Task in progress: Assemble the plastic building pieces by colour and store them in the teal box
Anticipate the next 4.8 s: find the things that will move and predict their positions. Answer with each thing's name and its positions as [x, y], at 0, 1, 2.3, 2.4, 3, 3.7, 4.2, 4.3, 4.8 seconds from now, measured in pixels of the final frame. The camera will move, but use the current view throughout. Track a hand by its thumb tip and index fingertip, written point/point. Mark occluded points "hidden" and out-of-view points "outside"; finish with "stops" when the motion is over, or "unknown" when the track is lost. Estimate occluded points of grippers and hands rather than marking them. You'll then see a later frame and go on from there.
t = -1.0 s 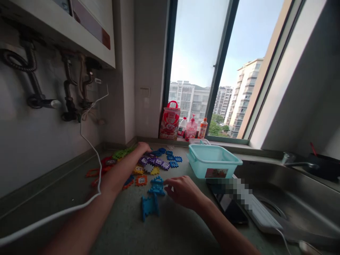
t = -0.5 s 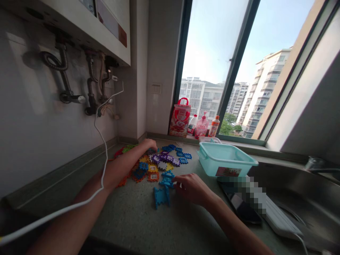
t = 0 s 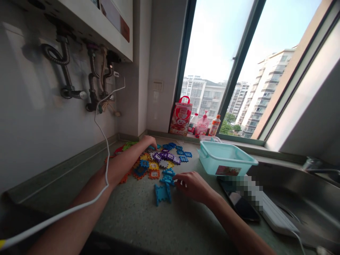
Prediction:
stack of teal building pieces: hidden hidden [164, 163] [164, 160] [161, 154] [183, 171] [187, 179] stops
teal interlocking building piece: [163, 194] [163, 194] [163, 194] [163, 194] [163, 194] [168, 197] [168, 195] [169, 196] [172, 199]
left hand: [157, 152]/[154, 146] [163, 148]/[160, 145] [168, 158]/[168, 158] [167, 156]/[167, 156] [164, 154]/[163, 155] [179, 192]/[183, 191] [177, 191]/[183, 190] [178, 192]/[184, 191] [179, 196]/[183, 189]
right hand: [178, 184]/[173, 184] [178, 184]/[173, 184] [175, 186]/[175, 189] [175, 186]/[178, 188] [166, 190]/[162, 186] [188, 169]/[188, 172] [186, 181]/[185, 180] [185, 182]/[185, 180] [186, 185]/[186, 183]

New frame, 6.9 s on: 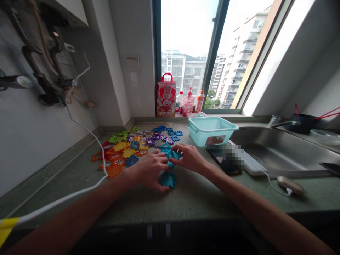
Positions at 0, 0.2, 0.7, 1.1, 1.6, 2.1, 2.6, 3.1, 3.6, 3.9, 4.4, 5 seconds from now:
stack of teal building pieces: [176, 155] [171, 160] [177, 160] [170, 171] [168, 173] [170, 171] [168, 172] [168, 168] [168, 169] [170, 166] [171, 167] [170, 159]
teal interlocking building piece: [167, 181] [163, 185] [165, 176] [162, 174] hidden hidden hidden hidden hidden hidden hidden hidden
left hand: [167, 190]/[166, 175] [161, 194]/[162, 180] [164, 184]/[160, 174] [158, 185]/[157, 167] [158, 182]/[157, 179] [158, 178]/[160, 178] [159, 175]/[160, 173] [160, 173]/[160, 174] [159, 173]/[160, 175] [163, 174]/[163, 174] [149, 164]/[151, 149] [162, 168]/[163, 148]
right hand: [170, 159]/[171, 152] [166, 164]/[169, 158] [176, 166]/[173, 160] [167, 181]/[165, 171] [183, 179]/[181, 180] [181, 175]/[179, 178] [176, 180]/[178, 176] [176, 169]/[175, 169] [178, 178]/[177, 176] [179, 170]/[180, 171] [174, 177]/[170, 161] [174, 167]/[171, 155]

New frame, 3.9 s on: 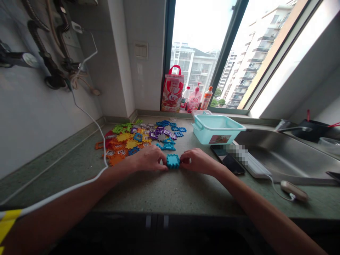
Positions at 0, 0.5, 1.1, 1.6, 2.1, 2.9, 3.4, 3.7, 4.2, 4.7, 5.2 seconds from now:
stack of teal building pieces: [173, 161] [173, 162] [174, 154] [160, 136] [156, 141] [157, 145] [156, 147] [156, 148] [161, 152] [160, 150] [160, 153]
left hand: [166, 168]/[165, 168] [152, 157]/[155, 142] [165, 162]/[168, 143] [156, 141]/[157, 135] [152, 145]/[154, 142] [152, 149]/[153, 145] [147, 151]/[154, 144] [149, 155]/[156, 148] [153, 163]/[160, 143] [156, 161]/[160, 148] [154, 161]/[154, 154]
right hand: [182, 166]/[183, 166] [177, 172]/[173, 156] [177, 162]/[175, 150] [160, 144]/[161, 141] [161, 145]/[159, 139] [161, 149]/[159, 144] [161, 150]/[158, 144] [161, 150]/[159, 143] [160, 155]/[162, 145] [160, 156]/[161, 146] [161, 159]/[160, 147]

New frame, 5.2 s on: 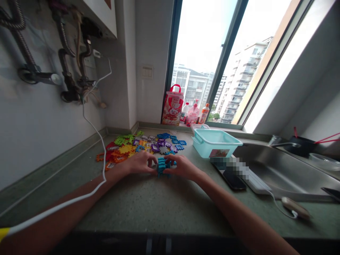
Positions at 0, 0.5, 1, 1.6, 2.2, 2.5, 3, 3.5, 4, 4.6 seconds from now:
left hand: [156, 174]/[156, 166] [157, 172]/[161, 158] [159, 174]/[160, 162] [154, 173]/[161, 163] [159, 177]/[164, 157] [161, 176]/[161, 161] [161, 176]/[161, 167] [159, 180]/[162, 163] [157, 174]/[153, 169] [158, 176]/[163, 155]
right hand: [164, 172]/[163, 159] [165, 172]/[163, 160] [169, 171]/[162, 159] [168, 174]/[161, 161] [170, 172]/[167, 165] [166, 175]/[164, 160] [165, 174]/[164, 164] [164, 176]/[164, 163] [166, 178]/[173, 175] [165, 178]/[163, 158]

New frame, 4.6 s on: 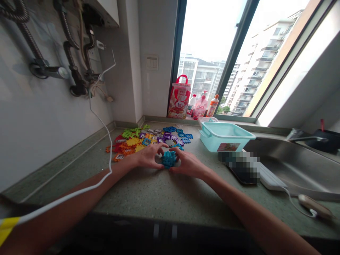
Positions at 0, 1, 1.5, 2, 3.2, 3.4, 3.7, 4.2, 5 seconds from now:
stack of teal building pieces: [169, 159] [194, 128] hidden hidden hidden hidden hidden hidden hidden
small blue building piece assembly: [176, 151] [176, 151] [176, 151] [176, 151] [173, 160] stops
left hand: [163, 168]/[169, 149] [157, 142]/[156, 134] [155, 141]/[151, 133] [155, 141]/[151, 134] [167, 156]/[166, 147] [171, 165]/[169, 156] [171, 164]/[170, 158] [173, 162]/[170, 157] [168, 163]/[170, 154]
right hand: [171, 170]/[169, 151] [190, 135]/[194, 122] unknown

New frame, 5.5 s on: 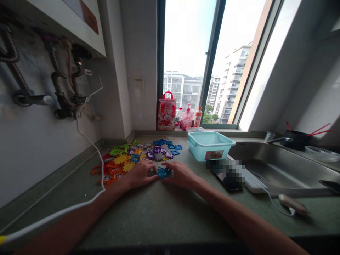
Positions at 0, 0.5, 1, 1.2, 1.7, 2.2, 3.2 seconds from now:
left hand: [158, 177]/[155, 175] [157, 182]/[159, 169] stops

